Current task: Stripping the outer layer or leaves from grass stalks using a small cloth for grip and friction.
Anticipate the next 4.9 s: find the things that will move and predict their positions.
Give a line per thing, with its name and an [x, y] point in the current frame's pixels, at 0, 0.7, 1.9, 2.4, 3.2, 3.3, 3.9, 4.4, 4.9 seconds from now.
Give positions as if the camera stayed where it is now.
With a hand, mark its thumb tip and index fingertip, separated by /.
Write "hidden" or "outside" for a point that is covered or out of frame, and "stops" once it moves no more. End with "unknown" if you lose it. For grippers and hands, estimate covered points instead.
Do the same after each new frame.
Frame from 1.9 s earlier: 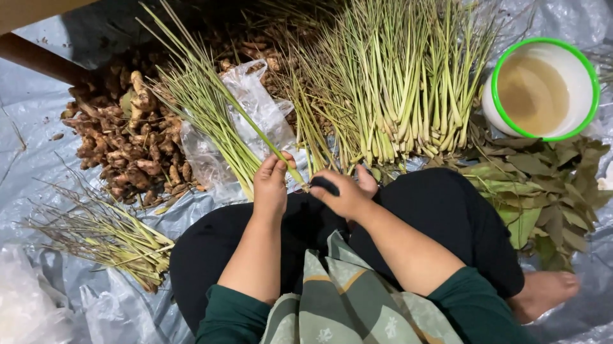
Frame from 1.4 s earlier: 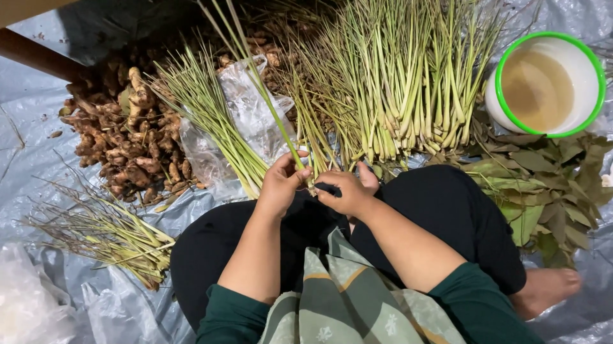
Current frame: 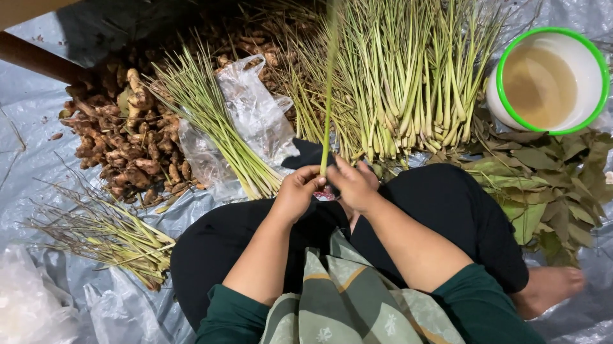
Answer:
small black cloth: [308, 156] [344, 164] [324, 169] [348, 158] [427, 121] [396, 120] [338, 149] [329, 160] [351, 149]
green lemongrass stalk: [329, 105] [362, 142] [339, 149] [353, 168] [331, 169] [324, 149] [340, 149] [341, 146] [355, 157]
left hand: [323, 181]/[323, 168] [338, 196]/[342, 195] [333, 196]/[331, 194] [339, 205]/[337, 198] [336, 202]/[325, 197] [335, 189]/[324, 185] [326, 178]/[329, 179] [326, 178]/[327, 175] [340, 193]/[337, 190]
right hand: [316, 169]/[322, 157] [372, 144]/[354, 146] [331, 155]/[336, 157] [366, 136]/[366, 144] [459, 109]/[440, 110] [444, 106]/[412, 111] [368, 136]/[349, 137] [334, 159]/[340, 153] [362, 140]/[365, 141]

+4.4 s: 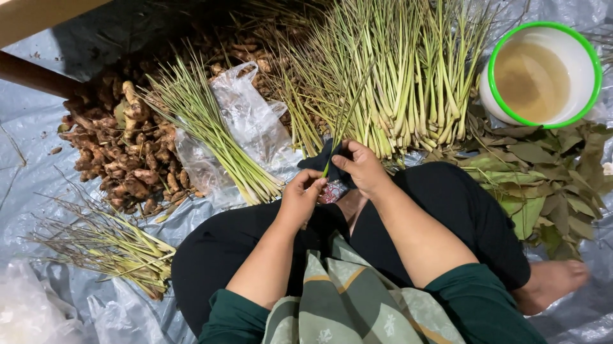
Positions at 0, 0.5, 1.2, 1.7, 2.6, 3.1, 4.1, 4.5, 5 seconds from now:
small black cloth: [324, 161] [345, 149] [371, 134] [365, 136] [324, 162] [343, 154] [405, 117] [395, 119] [414, 114]
green lemongrass stalk: [336, 146] [350, 156] [346, 174] [344, 173] [336, 153] [341, 166] [211, 136] [214, 144] hidden
left hand: [323, 179]/[324, 176] [337, 193]/[333, 190] [334, 200]/[331, 197] [333, 199]/[329, 196] [329, 190]/[321, 187] [334, 192]/[326, 186] [238, 151]/[233, 153] [232, 152]/[227, 154] [267, 161]/[266, 146]
right hand: [329, 159]/[335, 153] [356, 139]/[359, 140] [388, 122]/[380, 129] [381, 118]/[377, 128] [331, 162]/[337, 155] [347, 140]/[348, 142] [431, 93]/[416, 97] [419, 97]/[407, 104] [443, 91]/[430, 99]

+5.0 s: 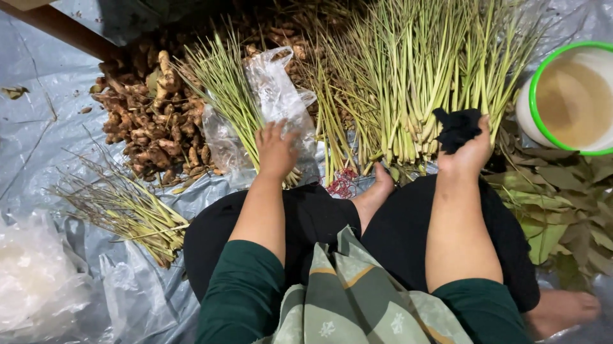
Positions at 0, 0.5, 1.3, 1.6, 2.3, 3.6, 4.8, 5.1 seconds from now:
small black cloth: [457, 128] [459, 136] [384, 207] [356, 190] [368, 184] [346, 161] [354, 171] [358, 176]
thin yellowish lemongrass stalk: hidden hidden [337, 143] [342, 155] [361, 153] [362, 135] [378, 148] [378, 149]
left hand: [296, 150]/[298, 135] [298, 151]/[292, 136] [342, 167]/[344, 166] [342, 164]/[348, 164] [358, 183]/[358, 175] [349, 180]/[351, 176] [352, 174]/[346, 171] [350, 177]/[344, 172]
right hand: [493, 110]/[477, 116] [483, 115]/[486, 120] [380, 176]/[377, 178] [345, 189]/[353, 185] [360, 161]/[361, 164] [353, 172]/[359, 148] [354, 173]/[357, 159] [357, 173]/[361, 161]

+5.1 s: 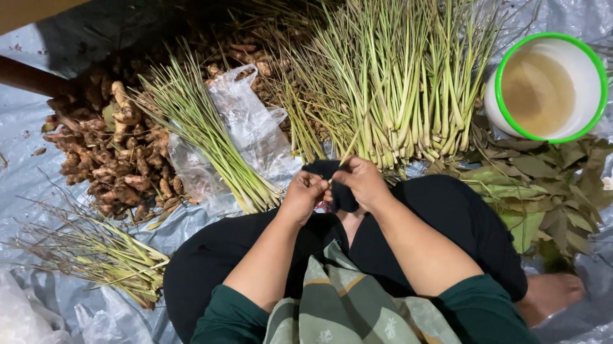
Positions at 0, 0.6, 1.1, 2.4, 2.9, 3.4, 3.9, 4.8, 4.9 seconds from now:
small black cloth: [331, 182] [323, 194] [320, 204] [328, 176] [324, 180] [346, 163] [364, 144] [369, 137] [380, 135]
thin yellowish lemongrass stalk: [347, 153] [307, 158] [287, 150] [336, 169] [334, 161] [348, 169] [341, 178] [191, 155] hidden
left hand: [325, 183]/[319, 180] [323, 175]/[318, 161] [307, 165]/[306, 159] [334, 195]/[332, 193] [332, 194]/[327, 191] [336, 207]/[330, 199] [323, 217]/[323, 210] [223, 176]/[210, 168] [223, 171]/[209, 164]
right hand: [330, 180]/[333, 167] [321, 195]/[323, 187] [320, 192]/[321, 187] [333, 171]/[333, 166] [328, 175]/[328, 171] [353, 149]/[353, 148] [377, 120]/[379, 123] [393, 112]/[382, 113] [404, 115]/[394, 112]

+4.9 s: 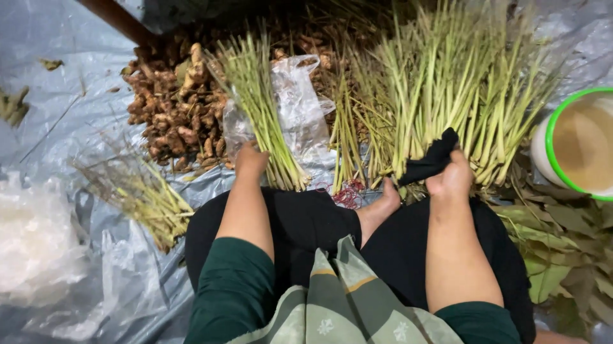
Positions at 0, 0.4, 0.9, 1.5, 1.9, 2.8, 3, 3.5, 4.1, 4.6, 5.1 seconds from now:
small black cloth: [429, 159] [458, 164] [432, 162] [429, 170] [363, 211] [390, 178] [385, 182] [381, 185] [376, 187] [373, 186] [368, 194]
long leafy lemongrass stalk: hidden hidden [460, 102] [455, 88] [324, 85] [402, 102] [391, 94] [364, 90] [335, 87] [303, 86] [247, 103]
left hand: [267, 154]/[255, 145] [266, 148]/[247, 139] [201, 179]/[198, 175] [306, 160]/[309, 160] [356, 175]/[357, 160] [369, 187]/[367, 176] [368, 185]/[369, 182] [365, 181]/[367, 177] [356, 172]/[357, 168] [345, 164]/[348, 158] [358, 173]/[355, 171]
right hand: [461, 145]/[450, 140] [471, 149]/[479, 140] [434, 145]/[443, 139] [442, 145]/[441, 142] [361, 198]/[357, 190] [380, 162]/[379, 163] [375, 168]/[376, 171] [383, 162]/[380, 170] [365, 181]/[368, 181] [363, 175]/[366, 170] [370, 173]/[371, 172]

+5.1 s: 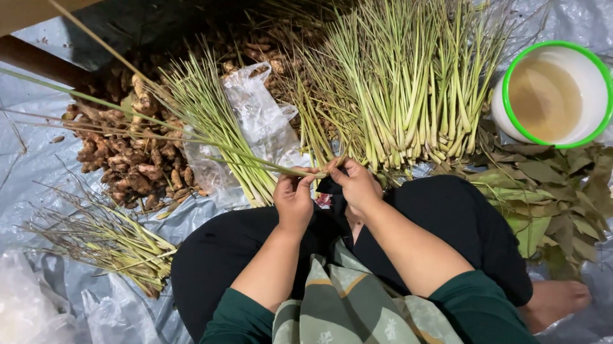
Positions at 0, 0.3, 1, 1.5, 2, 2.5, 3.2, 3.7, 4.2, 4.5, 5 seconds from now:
small black cloth: [331, 191] [332, 192] [354, 165] [332, 191] [335, 186] [326, 197] [349, 181] [349, 184] [339, 188] stops
long leafy lemongrass stalk: [182, 129] [184, 192] [231, 101] [239, 100] [188, 107] [274, 99] [348, 106] [337, 107] [330, 113] [308, 110] [304, 113]
left hand: [313, 175]/[310, 172] [314, 177]/[312, 180] [296, 165]/[294, 155] [303, 166]/[300, 153] [291, 164]/[286, 156] [318, 172]/[304, 164] [334, 188]/[335, 182] [335, 194]/[336, 189] [327, 186]/[325, 187] [324, 178]/[322, 180] [318, 176]/[321, 181]
right hand: [329, 169]/[329, 168] [336, 162]/[336, 165] [349, 163]/[353, 147] [319, 178]/[320, 177] [341, 161]/[336, 164] [311, 195]/[312, 189] [340, 158]/[341, 156] [340, 167]/[339, 160] [332, 175]/[334, 178] [332, 173]/[327, 167] [321, 186]/[322, 180]

